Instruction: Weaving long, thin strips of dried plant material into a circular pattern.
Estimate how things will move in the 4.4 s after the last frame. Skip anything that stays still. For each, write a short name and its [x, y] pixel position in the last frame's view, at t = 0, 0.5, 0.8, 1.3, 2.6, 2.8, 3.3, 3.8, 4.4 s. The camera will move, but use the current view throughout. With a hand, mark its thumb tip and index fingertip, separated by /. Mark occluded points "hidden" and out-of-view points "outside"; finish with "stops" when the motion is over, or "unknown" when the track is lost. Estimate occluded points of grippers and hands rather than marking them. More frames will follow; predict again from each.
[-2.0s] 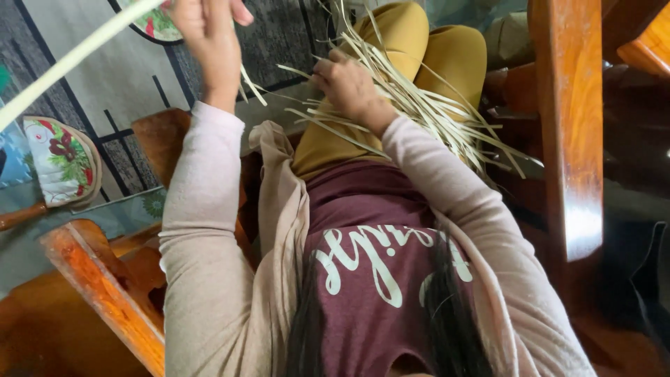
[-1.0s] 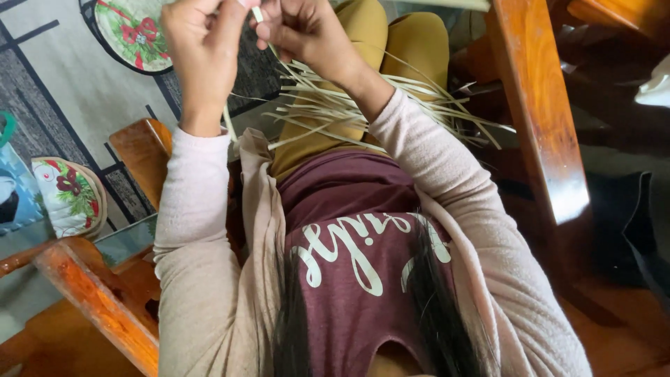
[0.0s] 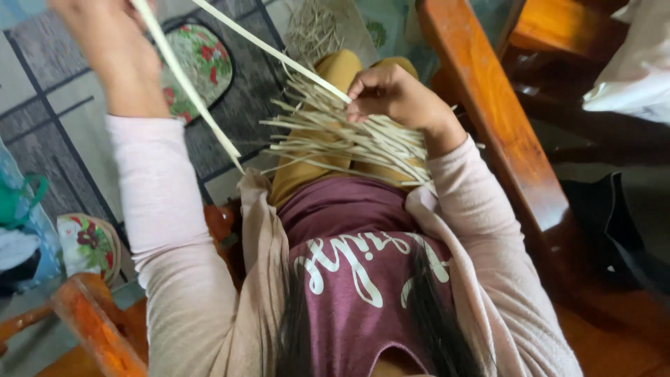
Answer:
crossed weave of dried strips: [284, 28] [315, 1] outside outside outside outside outside [312, 7] [390, 36]
thin dried plant strip: [267, 48] [339, 69] [354, 69] [335, 99] [343, 81] [387, 74] [511, 51] [509, 48] [538, 38]
right hand: [348, 111]/[350, 110] [374, 105]/[367, 104] [400, 81]/[396, 83] [371, 112]/[366, 114] [379, 127]/[381, 124] [403, 117]/[404, 116] [508, 66]/[510, 61] [500, 67]/[502, 68] [526, 62]/[531, 66]

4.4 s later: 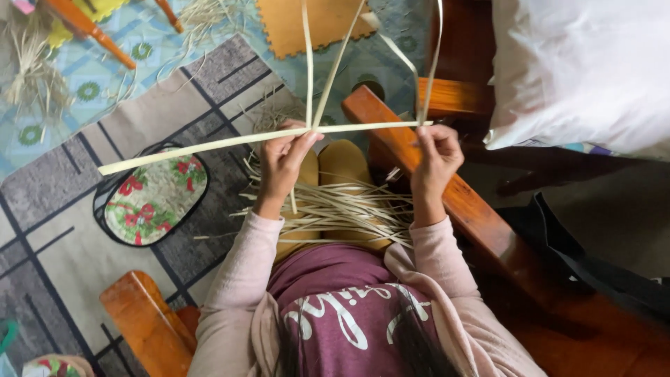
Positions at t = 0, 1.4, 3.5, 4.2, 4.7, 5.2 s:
crossed weave of dried strips: [312, 130] [332, 155] [129, 210] [152, 194] [207, 157] [224, 148]
thin dried plant strip: [423, 110] [349, 147] hidden hidden hidden hidden
thin dried plant strip: hidden hidden [310, 211] [319, 217] [378, 135] [413, 120]
left hand: [317, 133]/[323, 136] [333, 164]/[339, 162] [163, 184]/[184, 200] [179, 176]/[197, 185] [205, 158]/[216, 163] [222, 151]/[232, 159]
right hand: [421, 127]/[426, 129] [345, 155]/[346, 152] [308, 217]/[315, 215] [318, 219]/[321, 221] [376, 132]/[381, 113] [428, 122]/[423, 99]

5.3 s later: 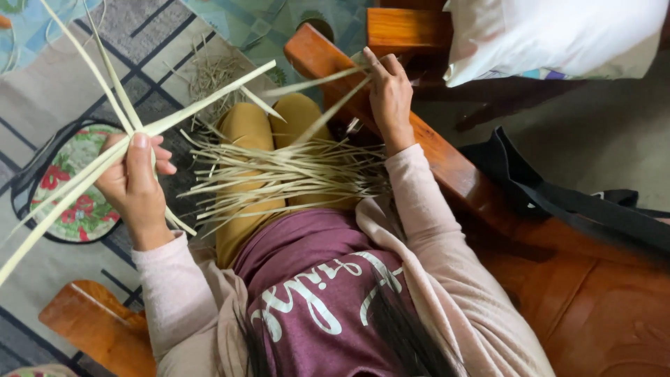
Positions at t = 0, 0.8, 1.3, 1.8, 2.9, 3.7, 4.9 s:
crossed weave of dried strips: [138, 134] [133, 127] [141, 126] [204, 124] [203, 113] [250, 135] [239, 127]
thin dried plant strip: [361, 73] [384, 64] [398, 61] [397, 57] [393, 89] [296, 137] hidden
left hand: [138, 136]/[155, 146] [134, 130]/[153, 141] [142, 129]/[161, 136] [206, 127]/[221, 130] [207, 114]/[227, 123] [258, 134]/[263, 158] [240, 130]/[258, 130]
right hand: [381, 75]/[366, 49] [406, 56]/[405, 42] [407, 68]/[413, 56] [407, 68]/[416, 59] [381, 105]/[384, 107] [307, 137]/[304, 127] [267, 136]/[269, 133]

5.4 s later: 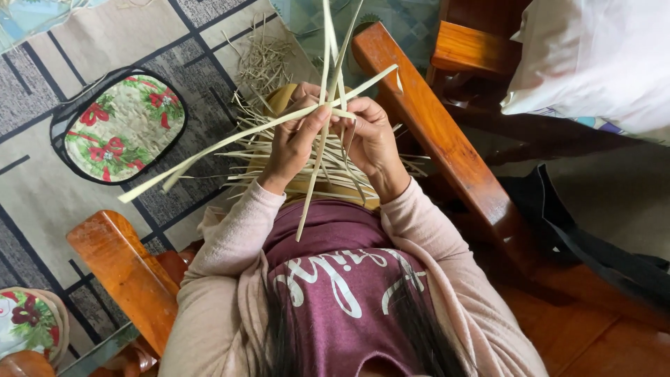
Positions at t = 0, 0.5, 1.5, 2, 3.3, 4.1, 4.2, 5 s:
crossed weave of dried strips: [327, 106] [330, 112] [324, 102] [328, 104] [325, 107] [309, 105] [287, 95] [313, 120]
left hand: [327, 111]/[336, 123] [330, 117]/[334, 131] [321, 106]/[331, 113] [327, 110]/[336, 123] [327, 112]/[331, 124] [308, 107]/[316, 124] [286, 102]/[300, 114] [314, 123]/[313, 150]
right hand: [341, 118]/[345, 110] [342, 121]/[340, 99] [353, 116]/[372, 110] [343, 112]/[354, 90] [330, 114]/[331, 100] [341, 106]/[344, 116] [352, 109]/[360, 123] [313, 119]/[320, 116]

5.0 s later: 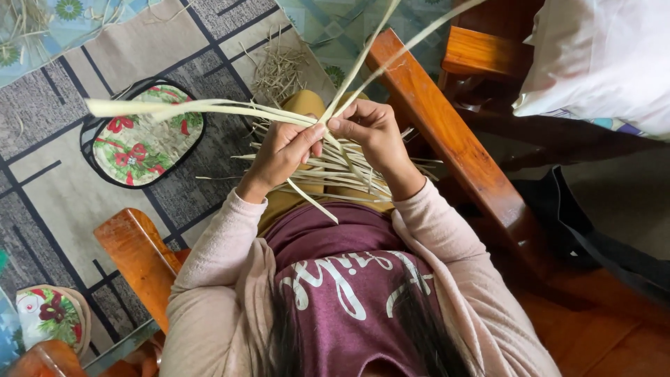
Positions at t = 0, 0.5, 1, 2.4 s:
crossed weave of dried strips: [322, 124] [326, 122] [325, 121] [103, 139]
left hand: [323, 126]/[322, 153] [325, 128]/[327, 153] [326, 124]/[323, 152] [88, 140]/[96, 147]
right hand: [322, 123]/[329, 120] [315, 125]/[317, 123] [325, 114]/[327, 117] [330, 146]/[328, 148]

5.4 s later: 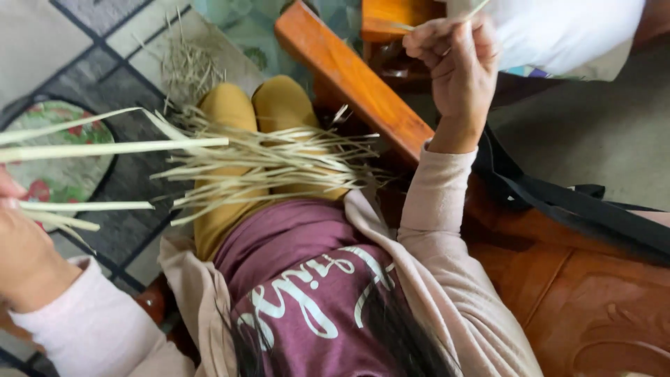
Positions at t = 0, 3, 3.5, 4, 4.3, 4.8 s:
crossed weave of dried strips: [21, 168] hidden outside [126, 108] [184, 111] [183, 116]
thin dried plant strip: [471, 13] [406, 61] outside [352, 64] [358, 70] [348, 67]
right hand: [455, 31]/[439, 38] [443, 30]/[423, 26] [599, 3]/outside [358, 82]/[364, 93] [361, 72]/[363, 83] [354, 80]/[358, 90]

